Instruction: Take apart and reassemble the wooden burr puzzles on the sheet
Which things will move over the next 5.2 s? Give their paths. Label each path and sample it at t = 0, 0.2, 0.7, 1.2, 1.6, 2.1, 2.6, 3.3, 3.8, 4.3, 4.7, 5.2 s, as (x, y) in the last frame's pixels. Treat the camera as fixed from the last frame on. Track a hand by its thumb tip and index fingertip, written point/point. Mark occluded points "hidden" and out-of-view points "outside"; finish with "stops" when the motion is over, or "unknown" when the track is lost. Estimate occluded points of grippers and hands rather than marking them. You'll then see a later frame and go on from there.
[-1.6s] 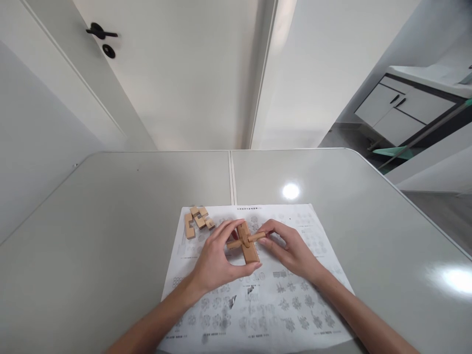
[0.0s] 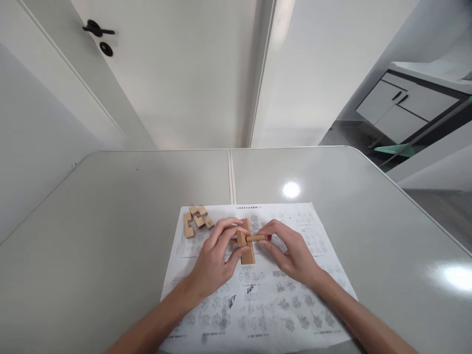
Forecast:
dark flat wooden piece with side notch: (247, 244) (247, 245) (247, 244) (248, 245) (249, 246) (248, 247) (245, 244) (219, 217) (216, 220) (212, 222) stops
dark flat wooden piece with side notch: (250, 239) (250, 239) (249, 239) (246, 241) (244, 243) (241, 246) stops
light notched wooden bar: (196, 216) (196, 216) (196, 216) (196, 216) (196, 216) (196, 216) (196, 216) hidden hidden hidden (200, 225) (200, 226)
left hand: (244, 244)/(246, 233) (258, 265)/(246, 226) (255, 266)/(244, 221) (255, 267)/(246, 224) (257, 269)/(248, 223) (256, 268)/(248, 223) (254, 272)/(244, 221) (225, 230)/(216, 202) (223, 233)/(216, 208) (216, 237)/(215, 210) (212, 238)/(212, 208) (213, 237)/(211, 208)

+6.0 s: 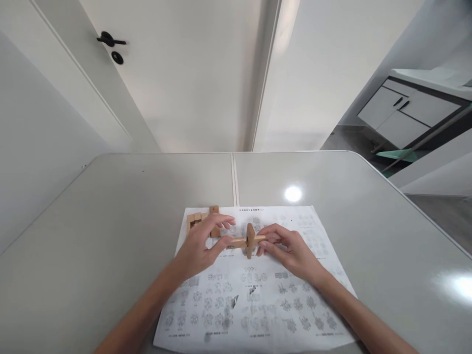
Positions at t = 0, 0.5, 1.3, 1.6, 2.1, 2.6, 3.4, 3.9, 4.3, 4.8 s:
dark flat wooden piece with side notch: (245, 242) (245, 245) (248, 243) (248, 240) (255, 220) (226, 224) (214, 223) stops
dark flat wooden piece with closed slot: (250, 240) (255, 246) (236, 245) (230, 242) (222, 224) (201, 208) (240, 216) (234, 221) (229, 230) (228, 230)
left hand: (229, 235)/(234, 224) (232, 240)/(256, 230) (230, 232)/(242, 230) (228, 228)/(235, 224) (219, 219)/(223, 204) (191, 210)/(196, 193) (232, 234)/(231, 206) (246, 257)/(265, 249) (223, 231)/(235, 230) (175, 204)/(178, 204)
right hand: (261, 242)/(259, 240) (264, 246)/(259, 244) (262, 242)/(260, 242) (262, 240)/(261, 239) (270, 222)/(274, 226) (234, 230)/(237, 225) (235, 220)/(235, 225) (236, 224)/(236, 221) (240, 225)/(236, 225) (261, 219)/(259, 223)

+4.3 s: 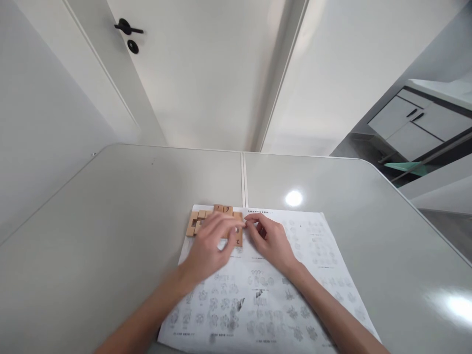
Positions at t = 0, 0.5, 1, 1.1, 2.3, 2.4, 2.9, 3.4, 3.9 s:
left hand: (235, 230)/(247, 230) (185, 199)/(187, 199) (186, 199)/(189, 200) (186, 200)/(189, 200) (186, 200)/(189, 200) (187, 200)/(189, 200) (186, 200)/(189, 200) (186, 200)/(189, 200) (182, 204)/(185, 203)
right hand: (250, 225)/(245, 224) (273, 221)/(269, 225) stops

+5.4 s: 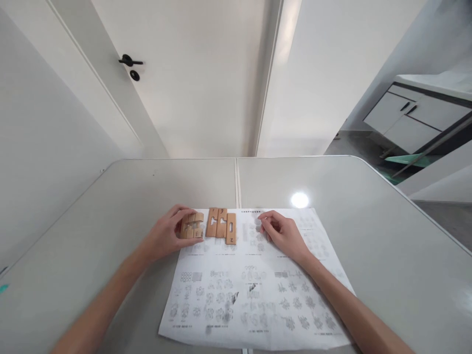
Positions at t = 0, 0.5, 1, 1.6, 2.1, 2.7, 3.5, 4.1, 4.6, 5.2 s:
light notched wooden bar: (183, 227) (259, 234) (269, 227) (264, 250) (258, 233) (251, 213) (250, 216) (254, 224) (256, 227) (258, 232)
light notched wooden bar: (190, 226) (268, 231) (275, 222) (267, 229) (271, 217) (274, 210) (275, 214) (282, 221) (274, 224) (270, 230)
light notched wooden bar: (198, 225) (276, 231) (283, 223) (276, 232) (281, 223) (285, 219) (283, 232) (287, 209) (287, 208) (288, 221)
left hand: (201, 238)/(197, 218) (283, 250)/(277, 220) (265, 235)/(257, 209) (262, 230)/(261, 233) (249, 220)/(255, 220) (242, 213)/(243, 214) (241, 214)/(244, 217) (243, 218)/(249, 222) (246, 219)/(250, 225) (251, 223)/(254, 228)
right hand: (263, 220)/(260, 223) (267, 226)/(256, 224) (268, 219)/(257, 215) (259, 241)/(260, 239) (265, 217)/(260, 225) (267, 214)/(262, 213) (278, 204)/(270, 217) (281, 210)/(274, 220) (277, 205)/(268, 218) (269, 219)/(272, 225)

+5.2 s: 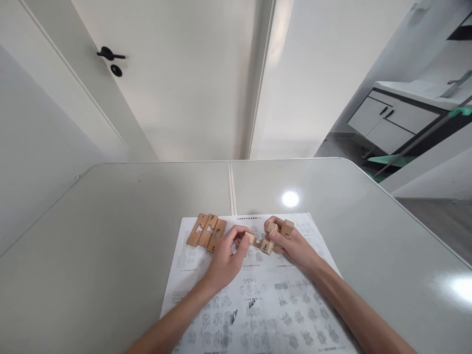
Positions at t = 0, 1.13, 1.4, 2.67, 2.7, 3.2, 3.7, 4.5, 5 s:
light notched wooden bar: (256, 242) (259, 248) (260, 249) (249, 241) (249, 241) (248, 235) (248, 234) (245, 232) (249, 235)
light notched wooden bar: (269, 240) (260, 244) (259, 245) (250, 229) (250, 229) (247, 230) (244, 228) (240, 225) (246, 231)
light notched wooden bar: (287, 229) (281, 233) (277, 233) (275, 237) (275, 237) (264, 239) (265, 230) (259, 222) (263, 230)
left hand: (249, 234)/(252, 239) (250, 235)/(255, 235) (253, 236)/(256, 235) (243, 229)/(250, 223) (243, 229)/(249, 223) (253, 237)/(249, 220) (258, 245)/(245, 220) (255, 240)/(241, 216) (255, 244)/(245, 219)
right hand: (268, 229)/(271, 235) (267, 234)/(264, 243) (263, 234)/(268, 244) (273, 222)/(267, 235) (273, 223)/(266, 236) (264, 228)/(263, 233) (273, 220)/(264, 225) (266, 225)/(254, 220) (264, 229)/(255, 224)

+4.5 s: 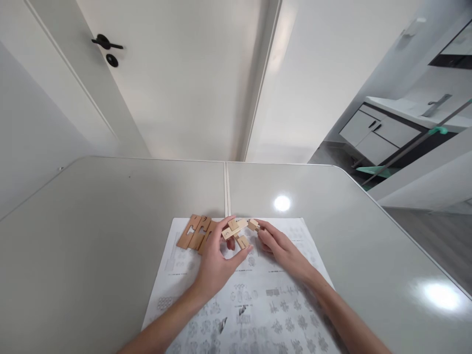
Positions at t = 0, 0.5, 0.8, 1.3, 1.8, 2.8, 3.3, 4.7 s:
light notched wooden bar: (239, 236) (243, 240) (245, 243) (245, 242) (243, 243) (240, 237) (241, 240) (250, 252)
light notched wooden bar: (235, 229) (240, 235) (241, 238) (242, 237) (241, 239) (237, 231) (237, 231) (241, 239)
light notched wooden bar: (254, 226) (258, 235) (257, 239) (258, 235) (266, 233) (277, 229) (258, 234) (253, 243)
left hand: (249, 245)/(236, 219) (249, 249)/(240, 223) (249, 251)/(246, 225) (255, 253)/(243, 224) (255, 255)/(244, 225) (252, 248)/(240, 223) (252, 249)/(238, 222) (259, 262)/(250, 231)
right hand: (261, 229)/(249, 225) (259, 234)/(249, 228) (255, 243)/(246, 230) (259, 231)/(254, 235) (265, 220)/(262, 234) (270, 222)/(268, 235) (261, 235)/(254, 230) (258, 245)/(248, 238)

